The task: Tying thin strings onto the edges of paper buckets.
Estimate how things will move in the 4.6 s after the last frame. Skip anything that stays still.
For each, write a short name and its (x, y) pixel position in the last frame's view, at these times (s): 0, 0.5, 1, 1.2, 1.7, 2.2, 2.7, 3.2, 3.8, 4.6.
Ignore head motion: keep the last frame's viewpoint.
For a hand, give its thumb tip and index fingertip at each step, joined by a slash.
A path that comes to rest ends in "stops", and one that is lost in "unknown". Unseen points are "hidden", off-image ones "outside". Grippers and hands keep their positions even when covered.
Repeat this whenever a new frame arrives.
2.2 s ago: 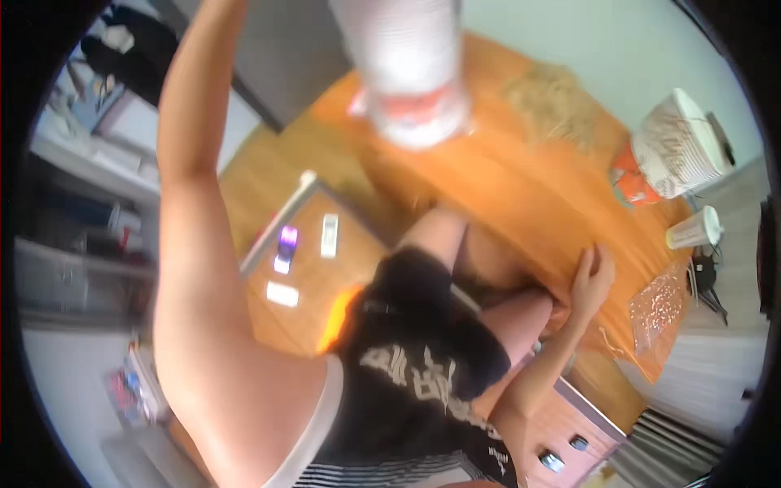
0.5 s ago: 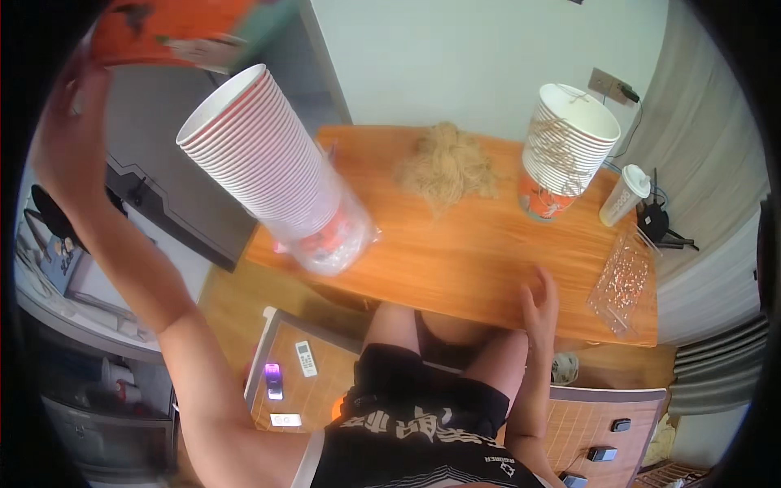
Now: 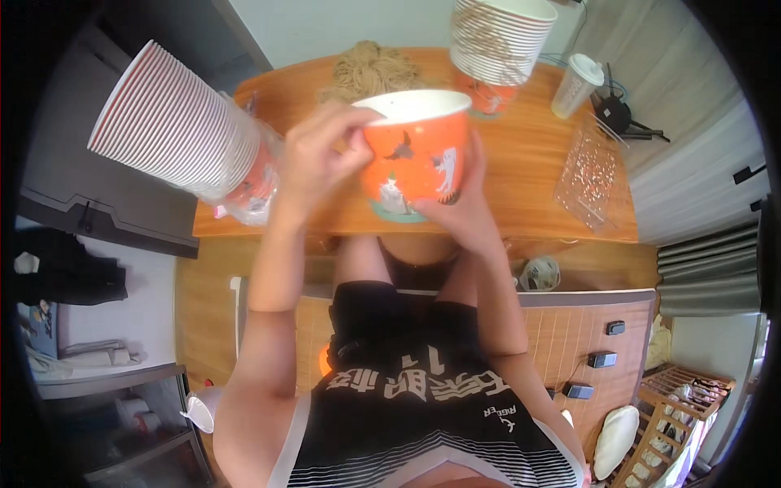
orange paper bucket: (415, 152) (488, 182) (476, 185) (461, 180) (454, 167) stops
thin twine string: hidden hidden hidden hidden (364, 126) (346, 242) (352, 308) (385, 282) (375, 272) (421, 276)
left hand: (361, 134)/(373, 117) (343, 166)/(340, 164) (391, 131)/(379, 131) (383, 131)/(373, 131) (376, 132)/(367, 133) (331, 270)/(333, 270) (330, 367)/(349, 363) (371, 309)/(367, 245) (357, 318)/(345, 245) (419, 278)/(417, 272)
right hand: (411, 204)/(472, 132) (460, 236)/(522, 195) (449, 234)/(484, 201) (439, 228)/(488, 188) (435, 216)/(494, 172) (424, 261)/(439, 241) (382, 319)/(392, 287) (392, 300)/(417, 251) (390, 280)/(393, 274) (432, 278)/(422, 264)

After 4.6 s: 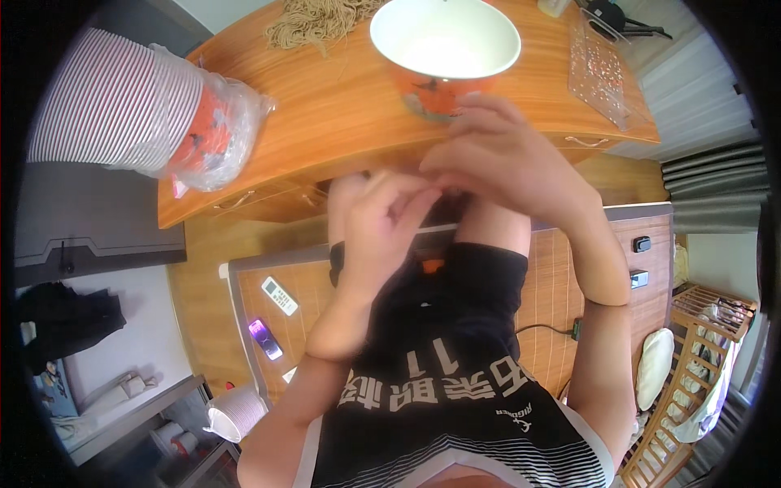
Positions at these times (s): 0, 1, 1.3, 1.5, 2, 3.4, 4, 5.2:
thin twine string: (436, 184) (420, 104) (419, 101) (420, 99) (423, 95) (415, 96) (409, 97) (415, 99)
left hand: (431, 191)/(427, 184) (411, 118)/(404, 118) (412, 116)/(405, 119) (414, 108)/(407, 112) (417, 103)/(412, 106) (402, 99)/(412, 99) (394, 103)/(395, 96) (405, 107)/(414, 109)
right hand: (453, 181)/(436, 160) (449, 105)/(433, 80) (450, 105)/(433, 80) unknown

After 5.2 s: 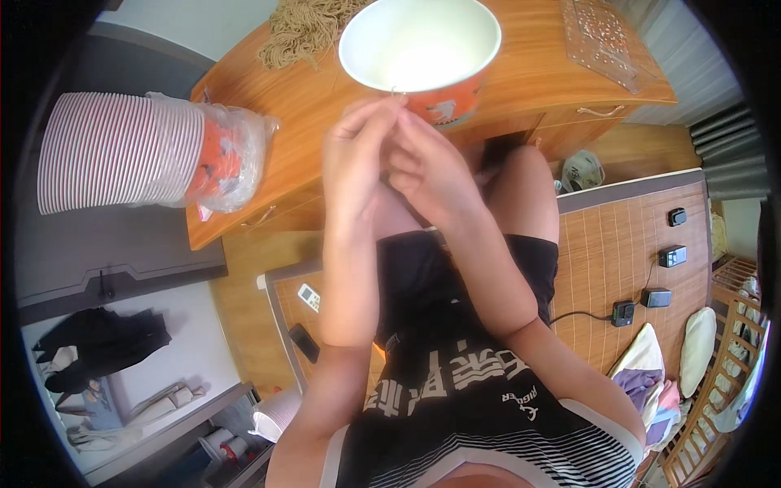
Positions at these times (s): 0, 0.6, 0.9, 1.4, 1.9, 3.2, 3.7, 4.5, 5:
orange paper bucket: (422, 57) (422, 57) (422, 57) (422, 57) (422, 57) (403, 57) (392, 60) (394, 63) (386, 68)
thin twine string: (400, 98) (402, 101) (410, 96) (408, 103) (402, 93) (396, 97) (390, 100) (395, 88) (384, 89)
left hand: (391, 107)/(403, 107) (393, 113)/(405, 109) (398, 108)/(407, 106) (392, 101)/(398, 100) (400, 100)/(398, 97) (397, 111)/(393, 99) (388, 117)/(385, 104) (381, 107)/(375, 94) (375, 101)/(369, 91)
right hand: (407, 112)/(384, 112) (407, 117)/(390, 112) (411, 117)/(396, 120) (414, 121)/(413, 121) (412, 124)/(401, 110) (416, 106)/(404, 95) (416, 105)/(405, 97) (412, 94)/(406, 85) (399, 93)/(393, 84)

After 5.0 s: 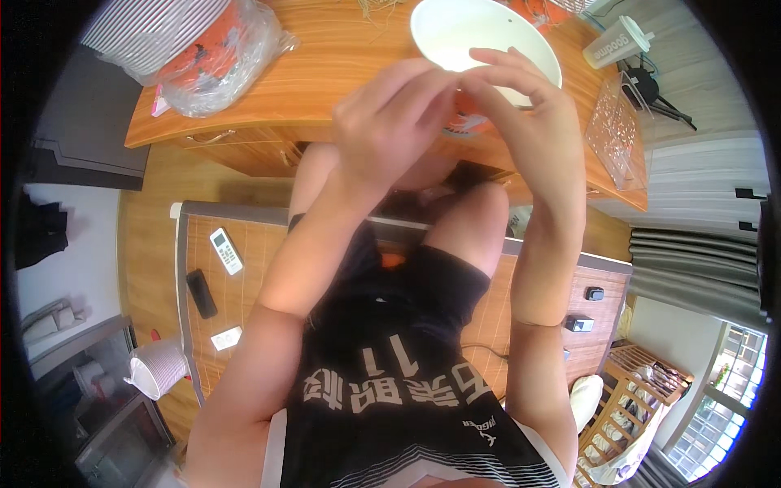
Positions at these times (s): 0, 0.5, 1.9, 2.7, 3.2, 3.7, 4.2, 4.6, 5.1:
orange paper bucket: (482, 63) (474, 65) (498, 62) (523, 64) (523, 64) (518, 56) (511, 61) stops
thin twine string: (459, 77) (437, 84) outside (441, 50) (482, 37) (475, 41) (467, 37) stops
left hand: (438, 81)/(449, 70) (419, 87)/(417, 76) outside (372, 90)/(370, 86) (449, 173)/(463, 110) (431, 98)/(434, 93) (454, 74)/(448, 75) (452, 69)/(444, 67) (456, 69)/(449, 68)
right hand: (472, 91)/(467, 78) (466, 95)/(463, 84) (529, 105)/(520, 92) (395, 148)/(397, 137) (437, 161)/(433, 140) (506, 106)/(511, 92) (497, 88)/(499, 85) (492, 86)/(497, 84) (492, 83)/(493, 79)

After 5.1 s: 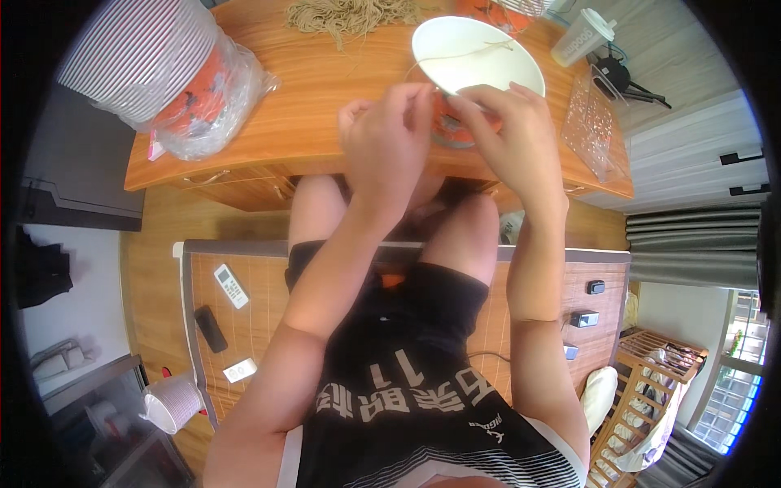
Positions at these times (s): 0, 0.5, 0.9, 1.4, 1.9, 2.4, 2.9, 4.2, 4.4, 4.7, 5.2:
orange paper bucket: (475, 77) (473, 78) (469, 80) (509, 91) stops
thin twine string: (430, 60) (426, 64) (426, 65) (453, 58) (457, 60) (454, 58) (455, 58) (458, 59) (459, 63) (463, 71) (470, 71)
left hand: (427, 93)/(421, 93) (432, 92)/(426, 95) (430, 108)/(423, 106) (432, 92)/(425, 87) (438, 68)/(437, 57) (441, 87)/(422, 89) (444, 66)/(436, 72) (429, 91)/(429, 89) (440, 97)/(440, 96) (444, 105)/(443, 104) (458, 112)/(456, 113)
right hand: (461, 103)/(462, 99) (456, 92)/(455, 89) (470, 79)/(474, 76) (424, 155)/(409, 147) (411, 119)/(413, 104) (402, 123)/(393, 114) (413, 109)/(401, 105) (408, 112)/(401, 106) (410, 112)/(401, 110) (427, 130)/(431, 113) (465, 121)/(447, 117)

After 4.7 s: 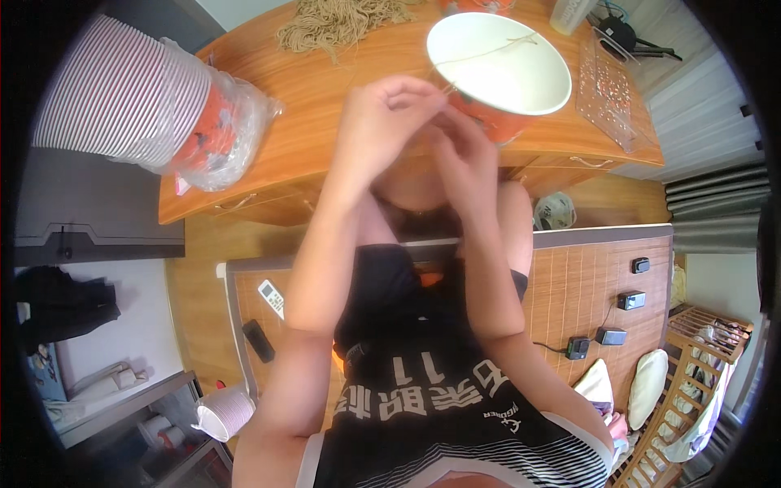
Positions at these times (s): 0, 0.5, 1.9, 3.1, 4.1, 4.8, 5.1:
orange paper bucket: (497, 76) (497, 76) (497, 76) (476, 66) stops
left hand: (439, 100)/(438, 99) (453, 104)/(454, 105) (467, 106)/(467, 98) (472, 108)/(468, 101) (463, 108)/(460, 104) (466, 120)/(463, 108) (456, 117)/(457, 104)
right hand: (429, 127)/(431, 109) (465, 111)/(447, 110) (490, 106)/(496, 101) (490, 100)/(484, 90) (482, 114)/(474, 111) (488, 106)/(483, 95) (476, 110)/(477, 98)

